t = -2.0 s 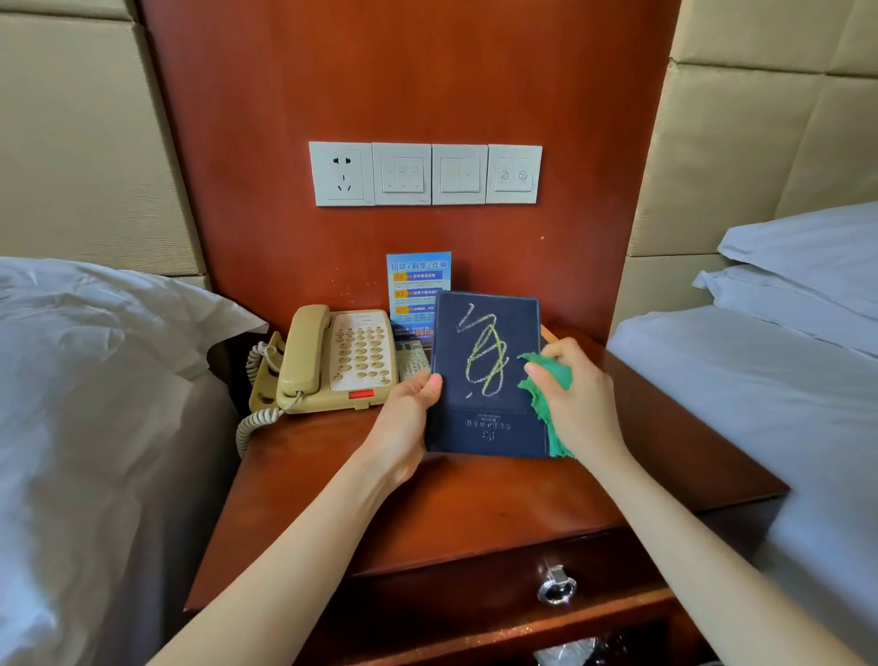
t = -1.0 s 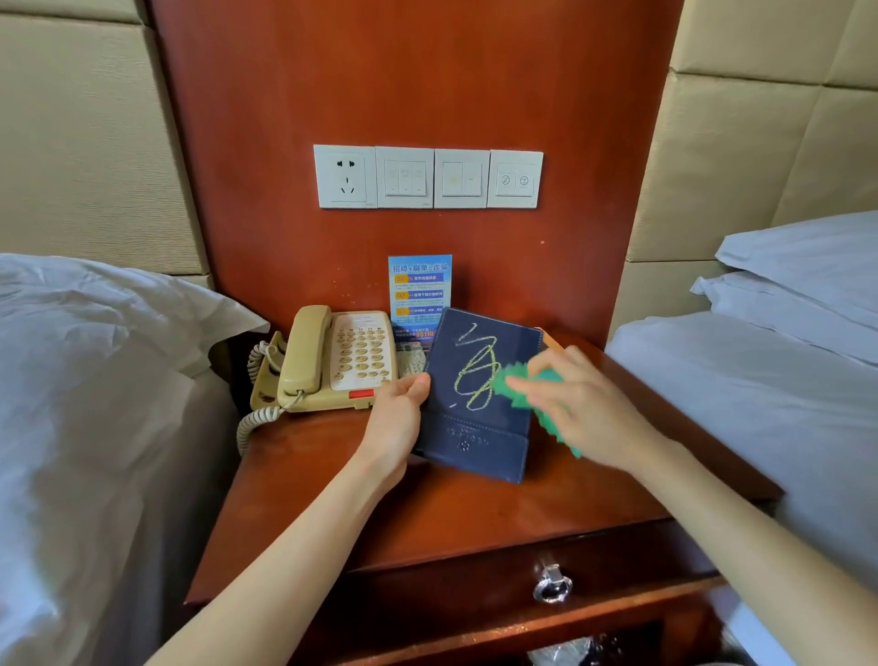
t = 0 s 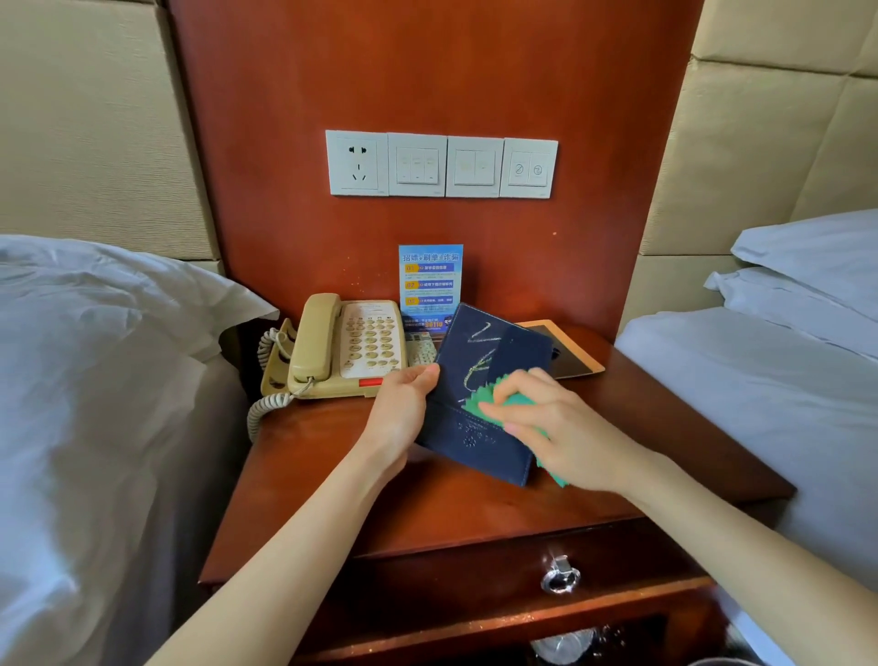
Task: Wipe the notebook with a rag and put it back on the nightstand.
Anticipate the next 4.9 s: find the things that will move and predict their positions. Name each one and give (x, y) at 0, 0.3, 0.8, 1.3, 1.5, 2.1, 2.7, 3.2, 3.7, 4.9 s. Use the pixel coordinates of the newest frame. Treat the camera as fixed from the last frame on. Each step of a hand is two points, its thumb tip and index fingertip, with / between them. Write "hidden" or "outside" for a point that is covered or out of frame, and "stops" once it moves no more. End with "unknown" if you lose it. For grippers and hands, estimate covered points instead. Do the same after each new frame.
navy blue leather notebook: (486, 393) (492, 400) (487, 403) (493, 399) (491, 398) (513, 420) (519, 422) (479, 344) (501, 394) (463, 390)
green rag: (505, 405) (490, 403) (530, 373) (481, 366) (508, 332) (495, 324) (578, 375) (553, 390) (544, 354) (592, 436)
left hand: (437, 368)/(462, 379) (444, 368)/(470, 379) (434, 364)/(455, 386) (444, 354)/(474, 371) (440, 357)/(468, 380) (458, 367)/(488, 385) (457, 361)/(480, 386) (430, 342)/(429, 324) (449, 349)/(443, 339) (415, 343)/(411, 331)
right hand: (509, 419)/(482, 406) (491, 413)/(462, 406) (528, 367)/(507, 348) (491, 383)/(461, 367) (511, 340)/(495, 314) (501, 329)/(477, 314) (557, 337)/(559, 351) (562, 351)/(565, 344) (516, 320)/(516, 302) (552, 403)/(562, 402)

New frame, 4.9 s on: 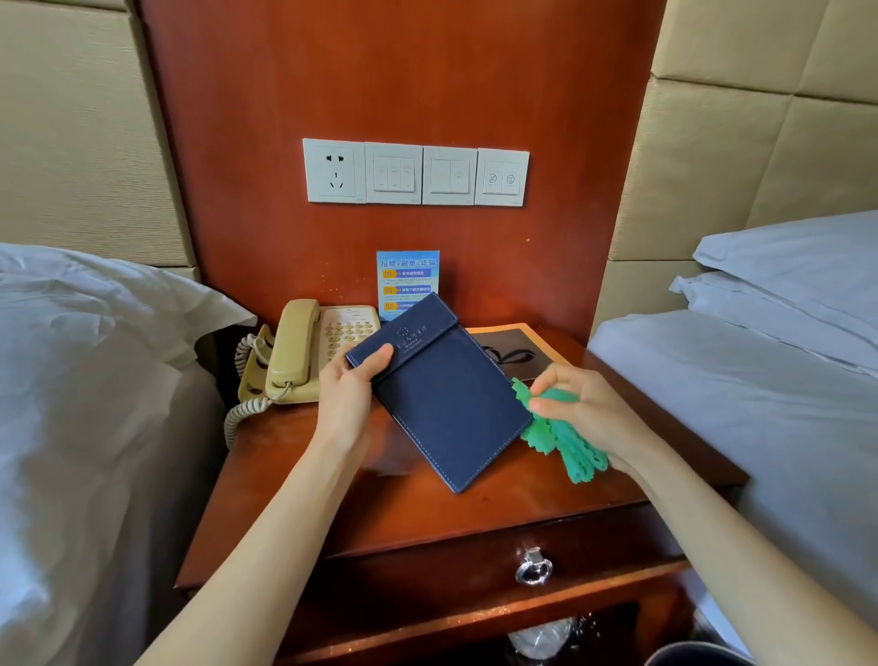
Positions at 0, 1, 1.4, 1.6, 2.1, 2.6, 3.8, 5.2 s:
navy blue leather notebook: (439, 391) (449, 406) (442, 402) (433, 387) (409, 354) (474, 347) (458, 385) (465, 393)
green rag: (561, 433) (530, 405) (558, 448) (547, 426) (475, 434) (545, 362) (559, 410) (486, 346)
left hand: (392, 347)/(388, 335) (405, 355)/(402, 343) (397, 351)/(390, 343) (384, 351)/(382, 342) (354, 351)/(352, 340) (448, 384)/(450, 373) (406, 344)/(393, 313) (421, 349)/(452, 355)
right hand: (524, 402)/(533, 400) (500, 365)/(503, 365) (525, 409)/(531, 412) (525, 383)/(527, 379) (472, 389)/(464, 392) (563, 333)/(557, 329) (527, 365)/(517, 347) (493, 313)/(486, 297)

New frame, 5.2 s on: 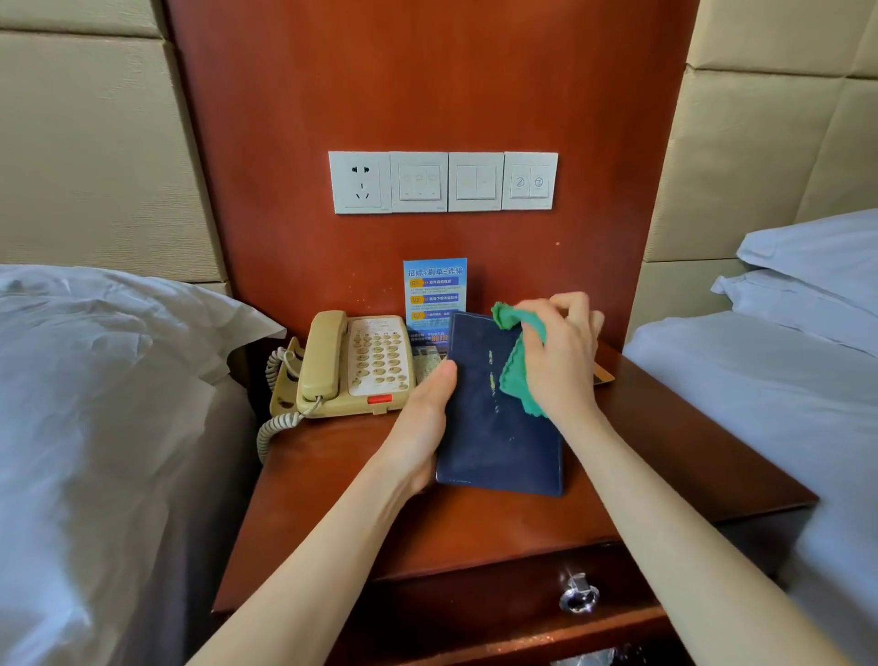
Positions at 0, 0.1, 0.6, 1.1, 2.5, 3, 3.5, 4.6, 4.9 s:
navy blue leather notebook: (499, 406) (486, 402) (456, 380) (479, 412) (459, 396) (512, 440) (492, 434) (420, 380) (466, 344)
green rag: (520, 357) (498, 354) (483, 427) (497, 360) (477, 444) (507, 355) (501, 381) (504, 430) (541, 382)
left hand: (452, 362)/(485, 367) (440, 357)/(472, 359) (405, 353)/(437, 359) (431, 365)/(466, 369) (405, 367)/(429, 366) (463, 378)/(496, 393) (445, 379)/(474, 377) (363, 378)/(379, 395) (432, 360)/(447, 349)
right hand: (527, 322)/(518, 306) (498, 324)/(496, 305) (502, 441)/(472, 402) (510, 359)/(484, 330) (486, 478)/(433, 449) (530, 346)/(486, 322) (509, 394)/(449, 365) (495, 403)/(497, 393) (540, 353)/(543, 349)

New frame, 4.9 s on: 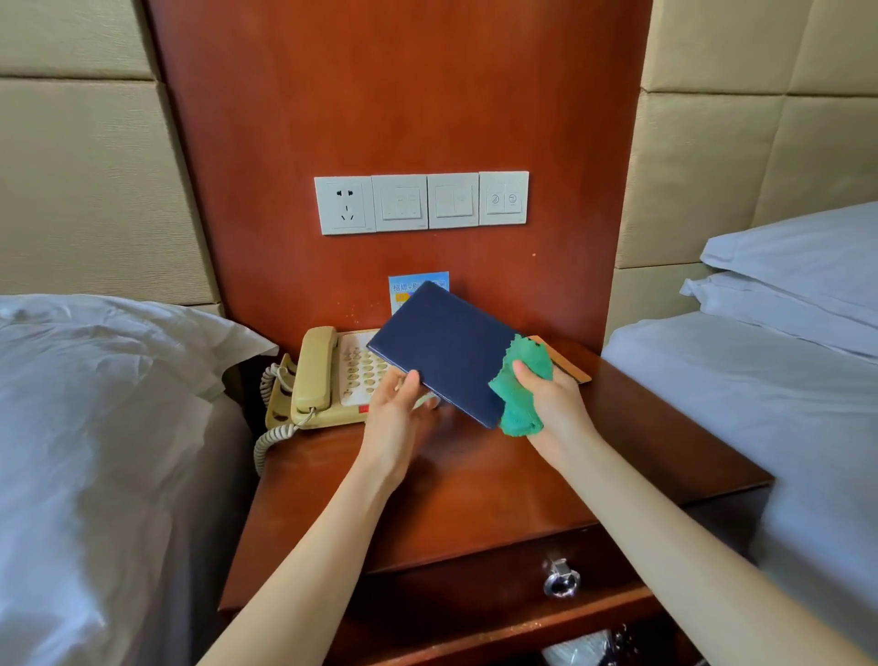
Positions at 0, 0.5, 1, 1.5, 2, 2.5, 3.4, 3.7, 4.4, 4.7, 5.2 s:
navy blue leather notebook: (449, 353) (484, 393) (428, 356) (449, 376) (449, 370) (497, 421) (470, 373) (464, 370) (441, 362) (460, 379) (461, 378)
green rag: (520, 384) (540, 353) (466, 387) (522, 362) (493, 388) (563, 377) (509, 406) (511, 398) (482, 389) (527, 413) (531, 442)
left hand: (418, 369)/(431, 358) (448, 369)/(448, 363) (389, 359)/(391, 357) (414, 366)/(415, 360) (411, 362)/(413, 358) (457, 385)/(461, 380) (407, 366)/(433, 350) (413, 357)/(424, 348) (388, 355)/(407, 345) (417, 361)/(418, 352) (411, 386)/(391, 350)
right hand: (517, 357)/(520, 354) (536, 325)/(531, 321) (467, 358)/(461, 360) (534, 327)/(528, 339) (505, 345)/(499, 355) (541, 332)/(539, 346) (544, 417)/(502, 386) (540, 418)/(503, 374) (484, 413)/(459, 360) (520, 370)/(525, 363) (512, 411)/(512, 384)

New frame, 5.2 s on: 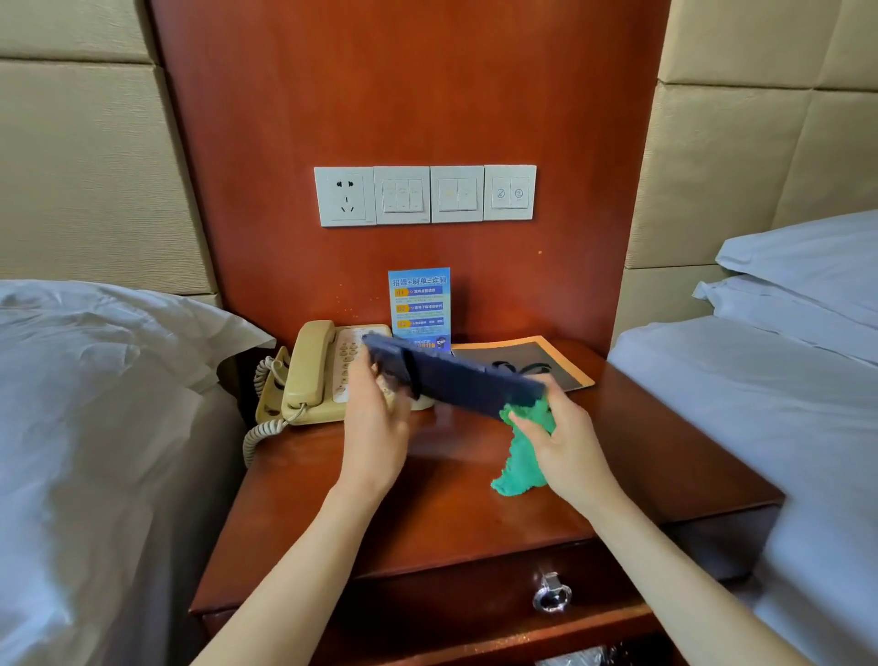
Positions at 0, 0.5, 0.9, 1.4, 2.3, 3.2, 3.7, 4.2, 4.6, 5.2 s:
navy blue leather notebook: (456, 378) (470, 375) (468, 377) (477, 402) (479, 334) (479, 392) (475, 386) (462, 429) (458, 467) (468, 464)
green rag: (525, 448) (556, 381) (541, 383) (507, 369) (502, 436) (488, 312) (551, 381) (537, 412) (556, 452) (454, 383)
left hand: (403, 384)/(384, 346) (409, 372)/(397, 331) (368, 350)/(408, 341) (406, 366)/(431, 353) (448, 366)/(454, 349) (451, 390)/(460, 367) (439, 386)/(454, 367) (444, 385)/(450, 369) (427, 364)/(437, 387) (406, 365)/(403, 394)
right hand: (508, 415)/(507, 386) (546, 410)/(513, 372) (541, 415)/(510, 374) (473, 381)/(443, 325) (506, 361)/(512, 342) (508, 319)/(499, 284) (549, 340)/(543, 309) (493, 376)/(497, 339) (502, 360)/(497, 394) (458, 419)/(423, 388)

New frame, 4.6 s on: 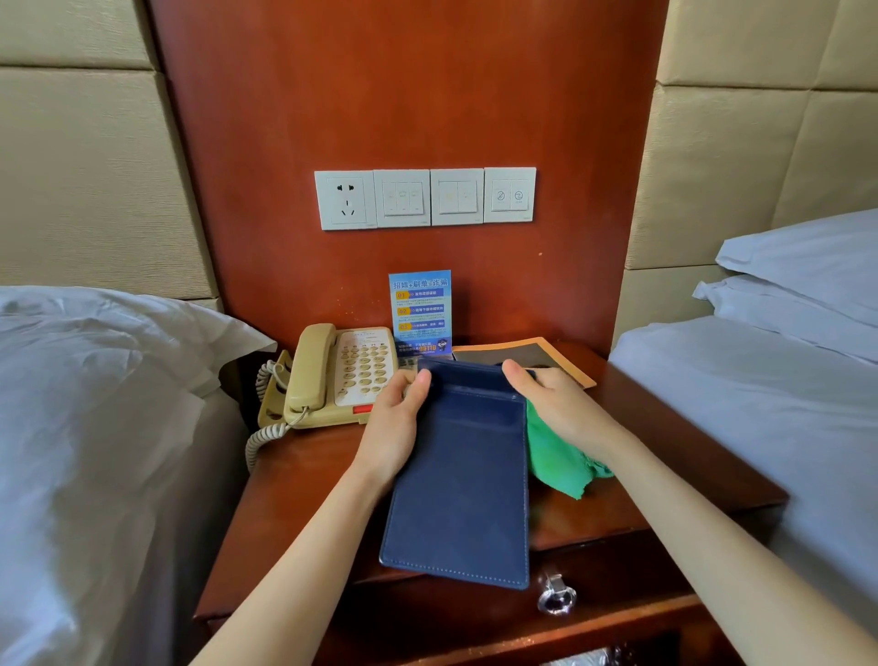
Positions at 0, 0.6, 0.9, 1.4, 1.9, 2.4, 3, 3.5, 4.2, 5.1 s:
navy blue leather notebook: (461, 470) (471, 466) (473, 462) (464, 452) (456, 450) (457, 452) (458, 439) (475, 436) (465, 462) (518, 434)
green rag: (560, 453) (456, 386) (466, 382) (491, 367) (434, 399) (442, 401) (446, 398) (453, 394) (403, 373) (450, 458)
left hand: (429, 367)/(440, 389) (408, 367)/(406, 397) (404, 365)/(417, 388) (387, 358)/(404, 377) (380, 362)/(397, 379) (388, 361)/(399, 383) (377, 364)/(366, 348) (490, 413)/(482, 368) (400, 363)/(390, 374) (482, 434)/(476, 415)
right hand: (505, 362)/(499, 396) (461, 421)/(425, 391) (481, 416)/(446, 385) (490, 410)/(491, 366) (419, 443)/(405, 418) (425, 441)/(409, 386) (471, 412)/(459, 402) (486, 397)/(478, 393) (479, 412)/(466, 414) (563, 392)/(550, 391)

